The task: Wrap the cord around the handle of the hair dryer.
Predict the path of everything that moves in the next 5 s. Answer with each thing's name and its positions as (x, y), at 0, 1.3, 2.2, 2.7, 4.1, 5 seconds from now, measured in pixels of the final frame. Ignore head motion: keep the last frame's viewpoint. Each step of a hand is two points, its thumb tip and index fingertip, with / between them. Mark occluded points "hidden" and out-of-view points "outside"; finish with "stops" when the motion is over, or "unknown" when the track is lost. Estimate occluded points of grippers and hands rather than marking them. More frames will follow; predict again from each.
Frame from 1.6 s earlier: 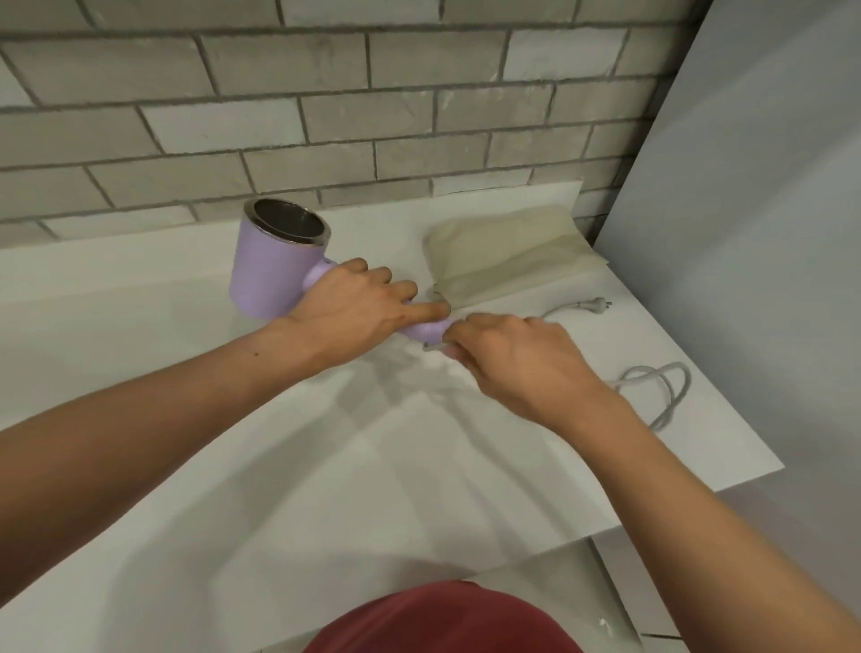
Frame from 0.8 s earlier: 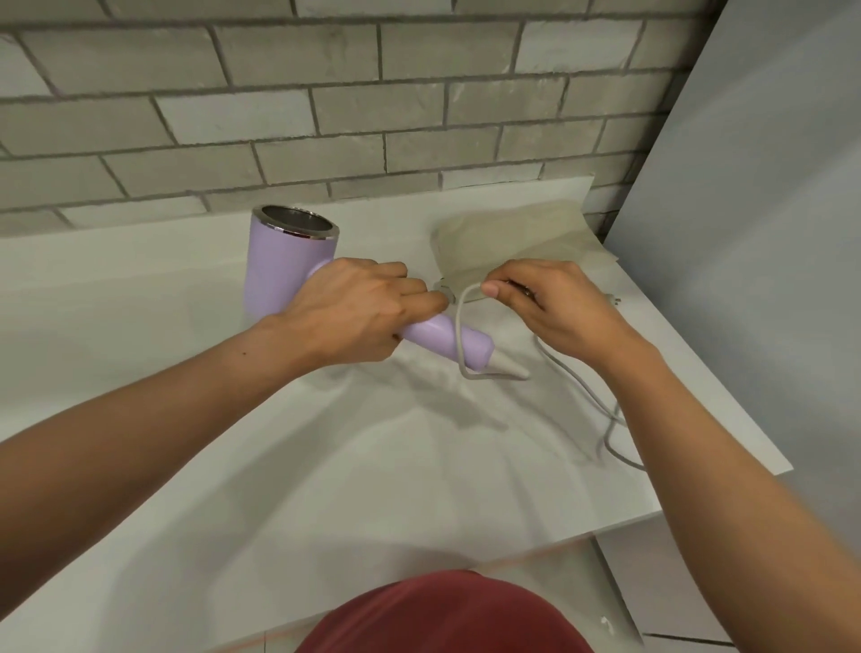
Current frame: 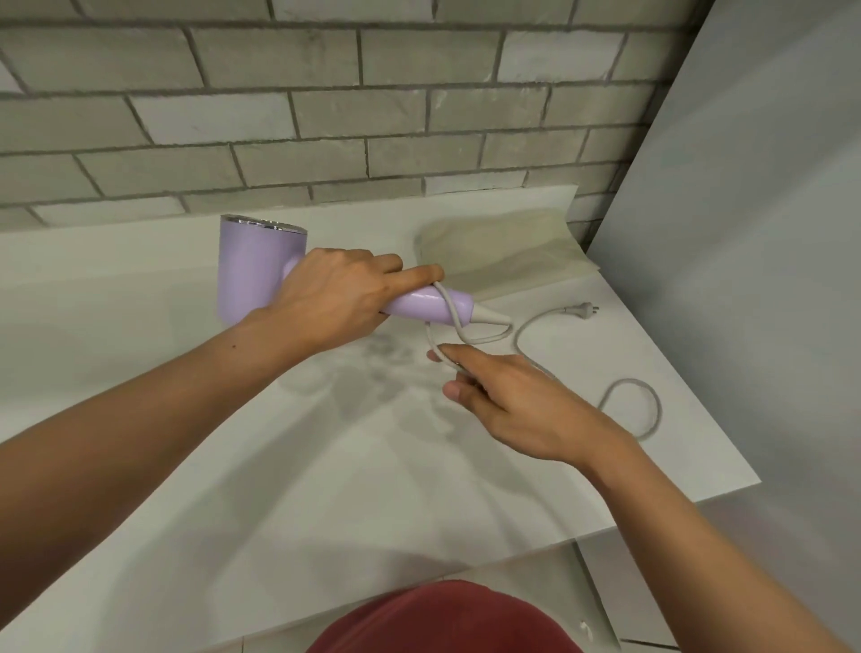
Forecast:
purple hair dryer: (316, 280) (350, 296) (342, 283) (350, 305) (365, 303) (397, 332)
grey power cord: (511, 339) (510, 403) (513, 343) (487, 366) (462, 336) (471, 366)
left hand: (379, 293)/(433, 272) (388, 324)/(419, 326) (397, 296)/(403, 293) (442, 354)/(411, 324) (447, 374)/(439, 311) (371, 304)/(356, 289)
right hand: (447, 385)/(430, 359) (473, 322)/(477, 318) (426, 370)/(412, 344) (468, 293)/(465, 282) (453, 362)/(452, 299) (480, 360)/(464, 334)

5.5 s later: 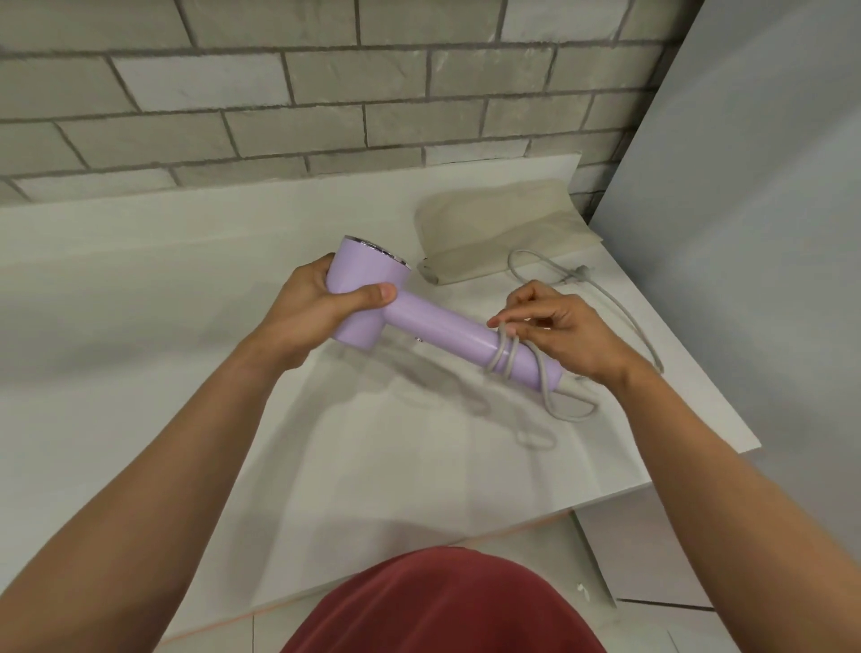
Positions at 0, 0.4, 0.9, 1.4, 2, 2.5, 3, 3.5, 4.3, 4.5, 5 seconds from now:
purple hair dryer: (420, 318) (412, 299) (385, 286) (396, 295) (450, 326) (420, 257) (397, 277) (432, 310) (444, 269) (427, 234) (394, 261)
grey power cord: (511, 354) (500, 322) (468, 304) (470, 315) (538, 365) (505, 262) (490, 285) (516, 341) (526, 289) (519, 234) (488, 264)
left hand: (389, 290)/(379, 276) (375, 275)/(367, 268) (352, 262)/(336, 261) (367, 271)/(341, 265) (399, 295)/(389, 274) (367, 240)/(357, 238) (369, 256)/(330, 255) (407, 287)/(373, 256) (381, 247)/(375, 232) (375, 217)/(354, 214) (371, 242)/(327, 238)
right hand: (505, 329)/(494, 319) (467, 364)/(450, 350) (448, 389)/(433, 369) (481, 349)/(474, 357) (538, 276)/(523, 272) (482, 348)/(459, 333) (493, 393)/(466, 380) (568, 227)/(562, 228) (485, 310)/(471, 306) (469, 335)/(447, 325) (506, 353)/(481, 338)

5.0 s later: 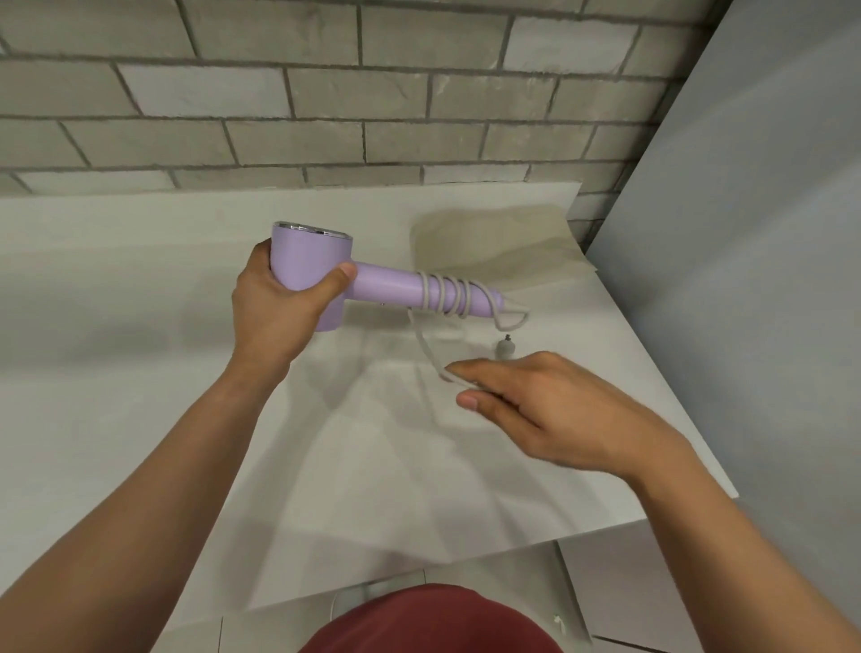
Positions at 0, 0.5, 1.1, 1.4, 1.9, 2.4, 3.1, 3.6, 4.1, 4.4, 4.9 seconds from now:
purple hair dryer: (370, 283) (410, 340) (435, 351) (438, 304) (390, 269) (404, 309) (417, 360) (433, 356) (443, 341) (444, 268) (416, 292)
grey power cord: (453, 296) (475, 379) (514, 399) (525, 336) (466, 279) (460, 329) (474, 404) (499, 404) (506, 382) (518, 281) (476, 308)
left hand: (345, 263)/(305, 255) (392, 315)/(359, 274) (379, 315)/(378, 278) (381, 274)/(372, 248) (355, 247)/(316, 246) (389, 292)/(346, 259) (388, 336)/(372, 284) (383, 326)/(381, 276) (386, 305)/(387, 266) (393, 246)/(369, 232) (392, 273)/(343, 250)
right hand: (463, 388)/(443, 370) (516, 274)/(508, 273) (507, 291)/(493, 276) (566, 352)/(548, 366) (432, 387)/(411, 356) (489, 350)/(479, 357) (504, 284)/(489, 271) (493, 299)/(474, 283) (487, 318)/(467, 293) (448, 341)/(435, 304) (458, 391)/(445, 383)

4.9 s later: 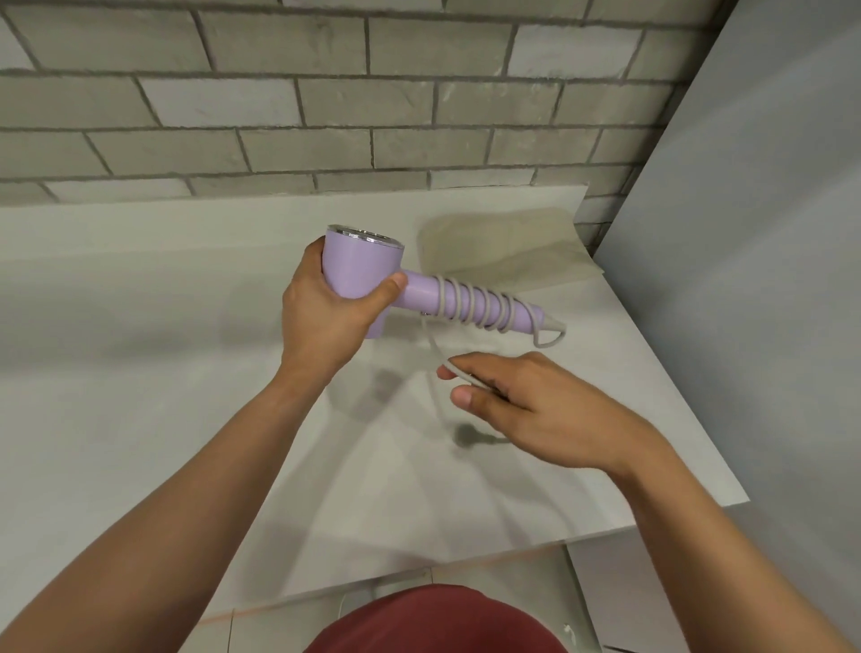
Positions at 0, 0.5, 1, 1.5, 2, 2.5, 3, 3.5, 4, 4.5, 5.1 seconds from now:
purple hair dryer: (420, 292) (439, 357) (455, 379) (489, 329) (437, 312) (447, 364) (466, 377) (467, 381) (468, 383) (469, 388) (467, 373)
grey power cord: (478, 307) (491, 392) (511, 427) (552, 351) (490, 325) (489, 391) (506, 411) (501, 415) (494, 431) (489, 436) (473, 426)
left hand: (396, 273)/(349, 252) (425, 337)/(395, 285) (425, 352)/(416, 304) (438, 300)/(427, 285) (413, 287)/(379, 274) (431, 333)/(399, 303) (444, 343)/(427, 310) (448, 350)/(435, 303) (460, 347)/(447, 297) (475, 334)/(455, 276) (433, 368)/(429, 361)
right hand: (459, 387)/(447, 381) (529, 290)/(524, 291) (519, 303)/(508, 297) (484, 372)/(486, 358) (437, 415)/(437, 400) (482, 324)/(473, 321) (474, 329)/(472, 331) (483, 352)/(459, 358) (445, 386)/(452, 356) (450, 377)/(464, 356) (458, 356)/(471, 354)

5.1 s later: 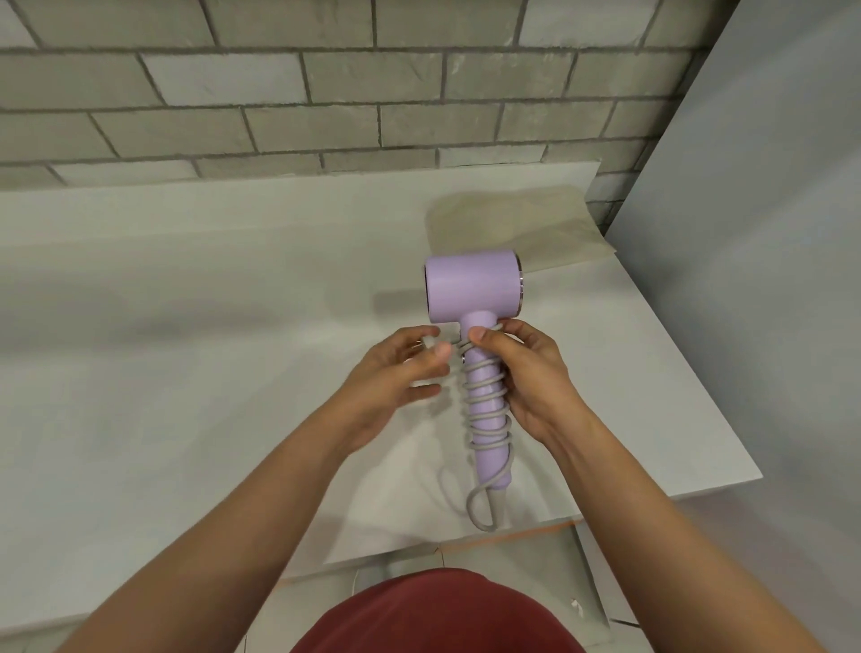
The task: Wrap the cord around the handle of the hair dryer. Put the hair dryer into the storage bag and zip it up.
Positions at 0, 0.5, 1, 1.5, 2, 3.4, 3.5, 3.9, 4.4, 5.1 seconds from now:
purple hair dryer: (482, 350) (423, 353) (385, 340) (386, 347) (387, 335) (396, 351) stops
grey power cord: (487, 404) (432, 402) (394, 385) (396, 388) (391, 377) (398, 395) stops
beige zippered storage bag: (518, 226) (518, 226) (518, 226) (518, 226) (518, 226) (548, 247) (549, 269) (551, 333) (567, 314) (570, 325)
left hand: (448, 346)/(442, 340) (421, 355)/(405, 335) (374, 347)/(371, 331) (355, 356)/(353, 335) (379, 302)/(376, 285) (449, 261)/(453, 252) (440, 286)/(442, 268) (452, 350)/(447, 340) (474, 332)/(475, 325) (475, 320)/(483, 314)
right hand: (472, 335)/(484, 333) (416, 332)/(419, 338) (376, 324)/(381, 332) (379, 330)/(390, 356) (509, 302)/(505, 302) (655, 310)/(654, 293) (657, 335)/(658, 318) (689, 440)/(666, 411) (504, 327)/(512, 335) (496, 331)/(501, 350)

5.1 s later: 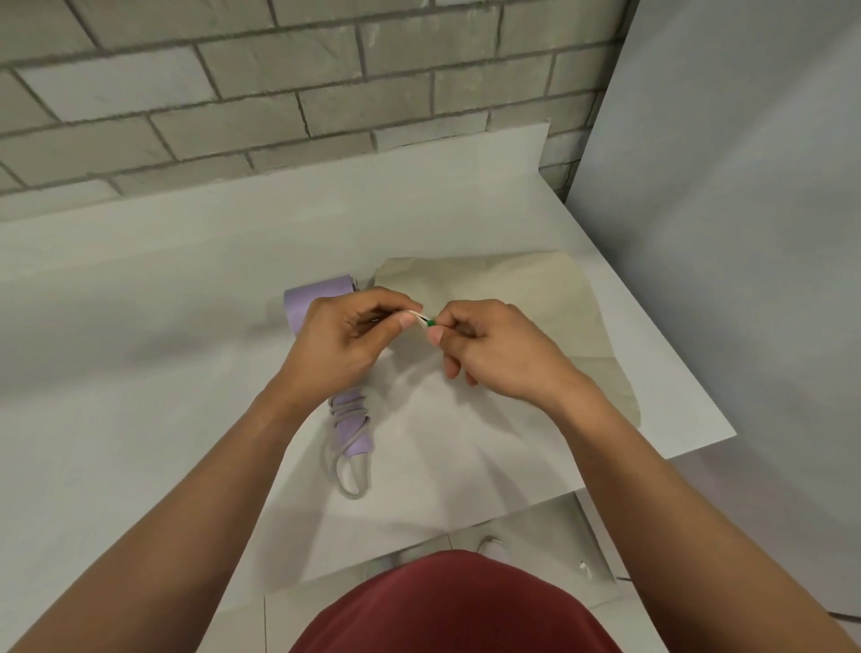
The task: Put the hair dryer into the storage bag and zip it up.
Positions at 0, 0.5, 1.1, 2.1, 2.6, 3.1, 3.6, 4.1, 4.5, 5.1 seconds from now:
grey power cord: (350, 415) (350, 415) (350, 415) (350, 415) (350, 415) (350, 415) (350, 415) (350, 415) (350, 415) (331, 395)
beige zippered storage bag: (511, 310) (492, 307) (480, 302) (488, 318) (479, 332) (474, 330) (473, 318) (464, 309) (463, 299) (454, 297)
left hand: (408, 317)/(418, 310) (397, 311)/(393, 314) (385, 289)/(388, 293) (402, 300)/(411, 293) (374, 309)/(390, 290) (426, 316)/(410, 293) (408, 280)/(405, 269) (379, 337)/(400, 263) (384, 321)/(399, 244) (368, 308)/(389, 235)
right hand: (431, 327)/(439, 346) (484, 332)/(474, 346) (589, 337)/(584, 348) (505, 372)/(486, 353) (491, 363)/(496, 335) (556, 282)/(550, 274) (557, 295)/(532, 276) (559, 337)/(531, 264) (556, 313)/(535, 271) (295, 354)/(337, 343)

